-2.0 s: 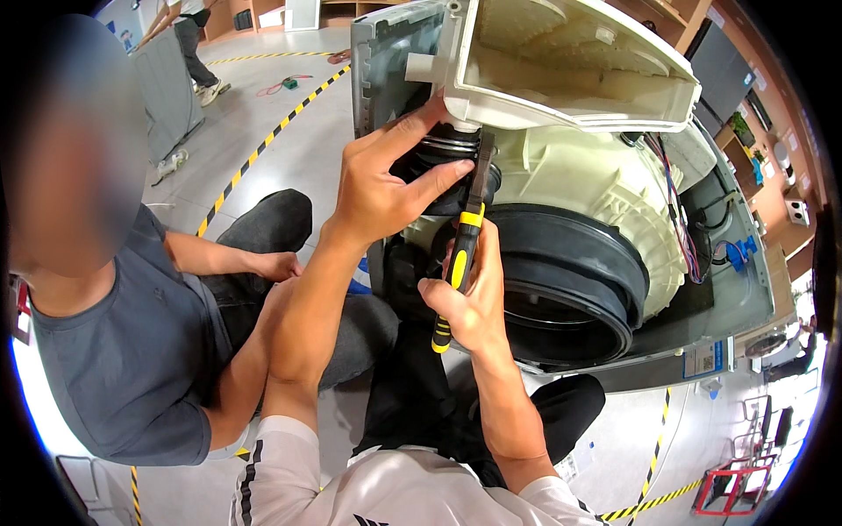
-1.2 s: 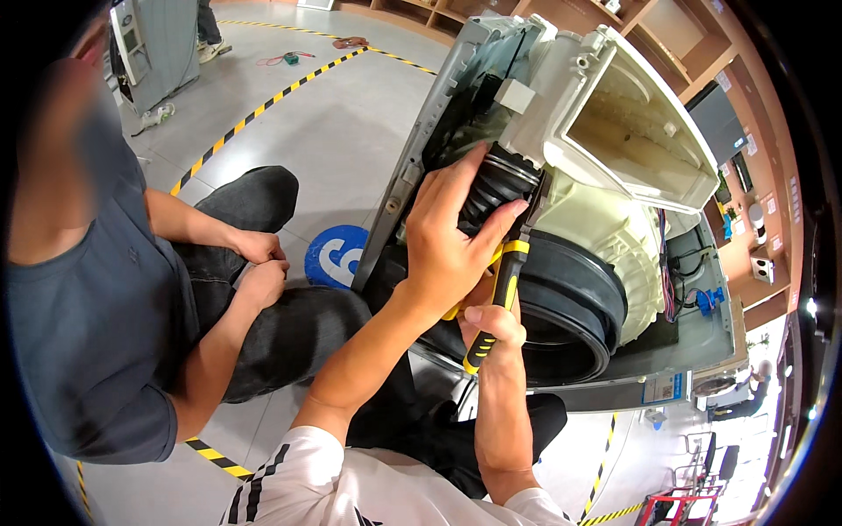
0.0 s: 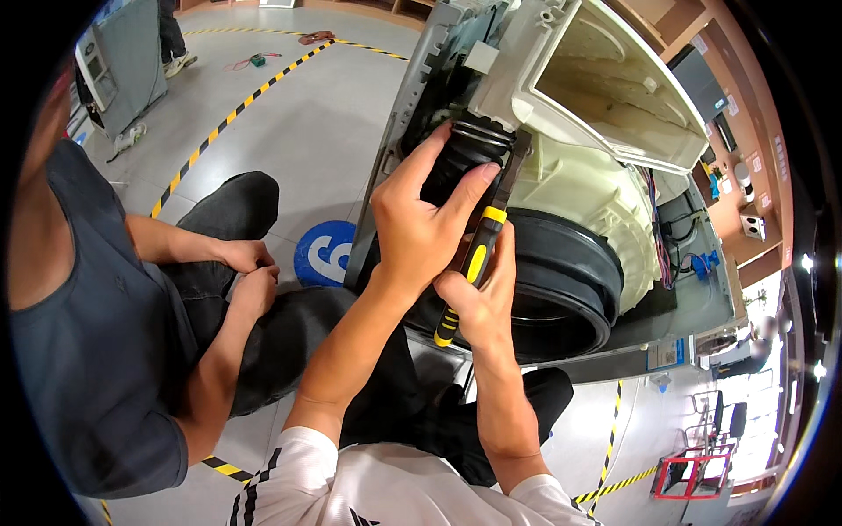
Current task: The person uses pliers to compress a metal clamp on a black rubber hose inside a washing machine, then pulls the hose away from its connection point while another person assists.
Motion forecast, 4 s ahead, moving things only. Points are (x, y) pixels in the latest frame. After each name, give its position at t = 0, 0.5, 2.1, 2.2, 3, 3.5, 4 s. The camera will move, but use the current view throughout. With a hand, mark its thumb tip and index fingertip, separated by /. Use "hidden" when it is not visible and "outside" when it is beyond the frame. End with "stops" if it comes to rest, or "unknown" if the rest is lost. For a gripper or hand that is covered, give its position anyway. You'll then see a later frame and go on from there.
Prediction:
yellow and black pliers: (492, 221) (480, 222) (455, 218) (455, 219) (452, 220) (452, 223) (444, 227)
black ribbed rubber hose: (466, 164) (457, 164) (446, 175) (447, 176) (452, 179) (451, 178) (441, 184)
left hand: (486, 168)/(453, 128) (478, 164)/(436, 126) (451, 151)/(438, 123) (451, 151)/(438, 123) (453, 154)/(443, 125) (456, 159)/(441, 128) (444, 160)/(433, 129)
right hand: (442, 272)/(469, 216) (435, 273)/(454, 216) (403, 247)/(472, 208) (402, 248)/(472, 209) (402, 261)/(448, 212) (400, 261)/(459, 207) (387, 269)/(477, 209)

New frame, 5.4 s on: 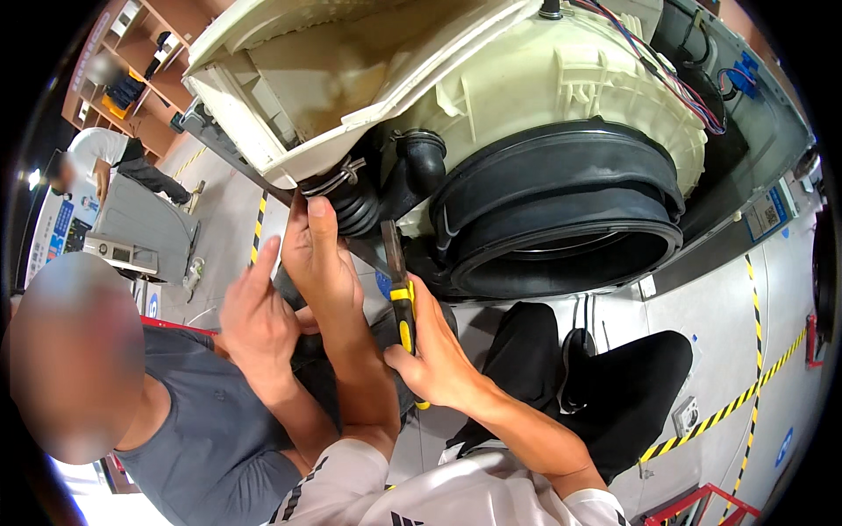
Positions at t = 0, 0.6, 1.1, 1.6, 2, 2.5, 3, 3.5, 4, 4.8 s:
yellow and black pliers: (401, 300) (487, 298) (506, 314) (522, 353) (516, 354) (512, 313) (493, 236) (473, 237) (486, 250) (423, 262)
black ribbed rubber hose: (364, 210) (381, 207) (359, 209) (347, 215) (352, 215) (380, 200) (395, 188) (402, 192) (391, 199) (355, 208)
left hand: (316, 202)/(316, 171) (334, 200)/(320, 169) (315, 207)/(299, 173) (307, 201)/(295, 169) (308, 204)/(296, 187) (344, 203)/(315, 174) (414, 186)/(340, 164) (418, 186)/(366, 179) (369, 191)/(338, 182) (404, 291)/(381, 271)
right hand: (390, 351)/(417, 273) (467, 358)/(477, 271) (504, 368)/(493, 290) (532, 395)/(503, 344) (532, 396)/(497, 351) (515, 362)/(483, 288) (486, 293)/(467, 198) (480, 284)/(453, 214) (493, 293)/(458, 228) (420, 297)/(421, 229)

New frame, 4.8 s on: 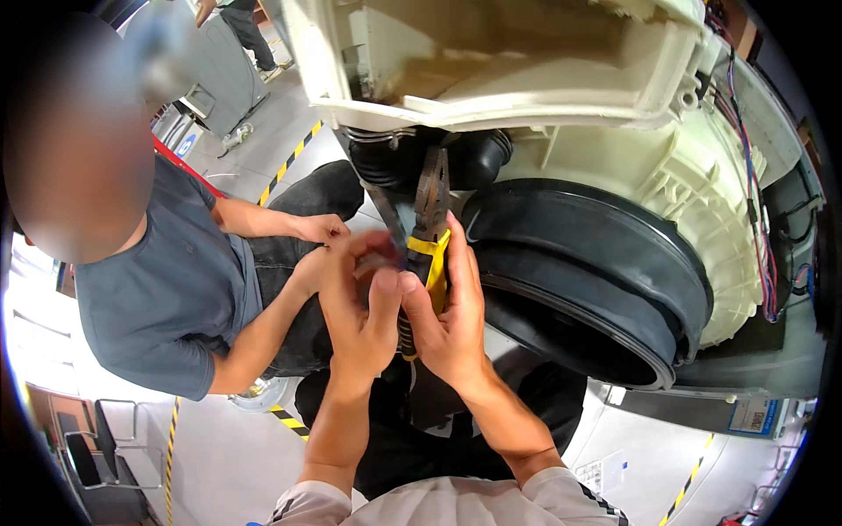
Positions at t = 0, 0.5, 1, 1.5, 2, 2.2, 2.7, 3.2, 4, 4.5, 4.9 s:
yellow and black pliers: (426, 247) (379, 258) (390, 231) (394, 213) (396, 204) (399, 204) (400, 200) (408, 201) (417, 199) (428, 200) (431, 198)
left hand: (390, 264)/(382, 232) (352, 283)/(372, 264) (373, 267)/(371, 247) (378, 242)/(374, 223) (381, 235)/(379, 213) (384, 236)/(381, 214) (383, 229)/(385, 213) (346, 223)/(381, 210) (348, 260)/(395, 211) (376, 278)/(422, 231) (403, 287)/(416, 208)
right hand: (404, 277)/(444, 216) (407, 283)/(423, 241) (406, 260)/(420, 229) (420, 237)/(432, 209) (420, 232)/(433, 202) (421, 228)/(432, 199) (420, 222)/(427, 189) (389, 249)/(442, 192) (360, 263)/(447, 191) (364, 263)/(455, 189) (373, 251)/(450, 194)

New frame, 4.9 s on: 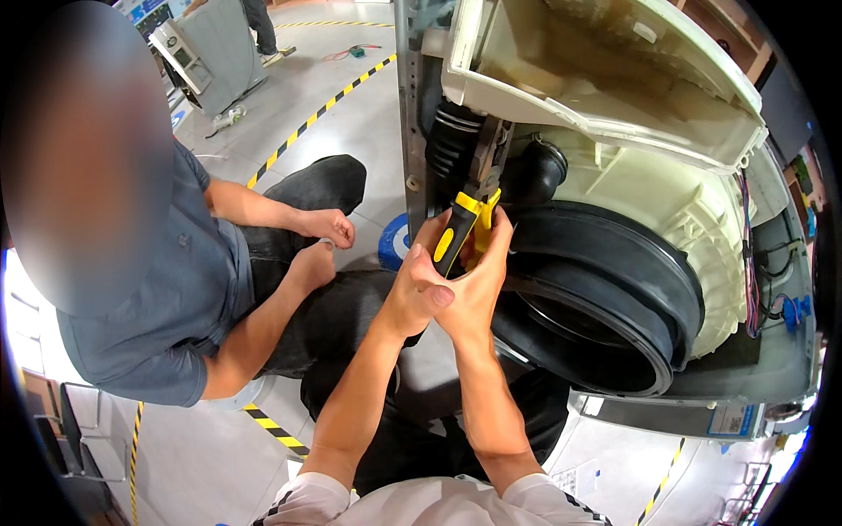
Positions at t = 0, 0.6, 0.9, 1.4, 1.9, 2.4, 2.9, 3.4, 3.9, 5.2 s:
yellow and black pliers: (475, 206) (485, 199) (490, 199) (493, 207) (492, 203) (492, 203) (490, 204) (491, 202) (484, 205) (468, 321)
black ribbed rubber hose: (453, 150) (453, 150) (460, 153) (466, 151) (468, 149) (467, 149) (467, 149) (466, 148) (464, 148) (469, 165)
left hand: (454, 292)/(448, 214) (425, 201)/(409, 161) (453, 185)/(431, 144) (462, 179)/(441, 136) (463, 179)/(443, 137) unknown
right hand: (411, 252)/(487, 205) (421, 230)/(488, 192) (422, 231)/(493, 192) (420, 240)/(495, 199) (418, 236)/(495, 194) (416, 236)/(496, 193) (416, 236)/(496, 192) (410, 241)/(500, 193) (405, 248)/(502, 202) (436, 342)/(461, 301)

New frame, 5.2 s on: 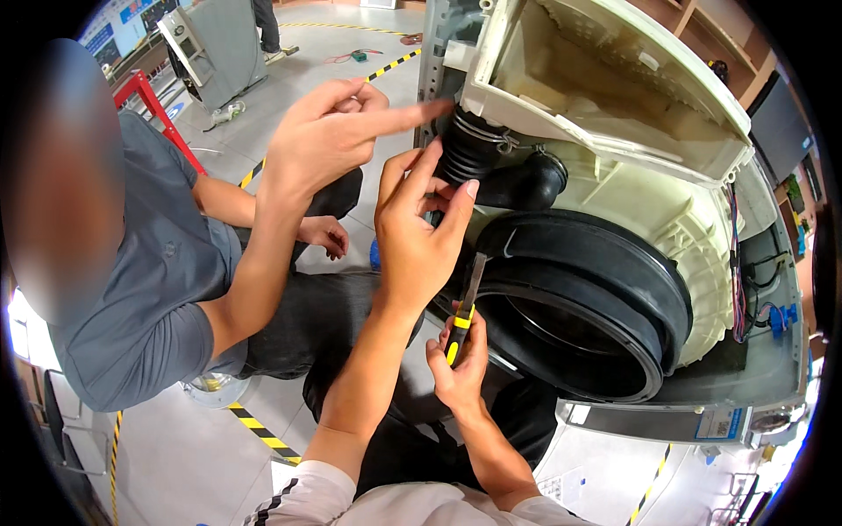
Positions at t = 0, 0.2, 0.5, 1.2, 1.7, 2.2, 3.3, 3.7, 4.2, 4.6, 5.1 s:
yellow and black pliers: (462, 323) (456, 334) (450, 361) (440, 410) (423, 416) (409, 427) (411, 441) (410, 438) (419, 437) (426, 436) (430, 437)
black ribbed rubber hose: (474, 171) (543, 192) stops
left hand: (468, 184)/(442, 145) (467, 192)/(437, 146) (462, 196)/(429, 148) (464, 221)/(415, 158) (471, 269)/(475, 216) (464, 323)/(470, 279) (496, 344)/(481, 287) (499, 343)/(487, 281) (503, 342)/(493, 288) (507, 340)/(496, 286) (514, 341)/(501, 286)
right hand: (430, 343)/(455, 304) (428, 356)/(450, 319) (429, 383)/(445, 352) (435, 397)/(432, 406) (417, 407)/(415, 415) (400, 417)/(403, 422) (401, 415)/(405, 420) (401, 413)/(405, 418) (406, 408)/(409, 412) (412, 408)/(415, 411) (415, 408)/(416, 410)

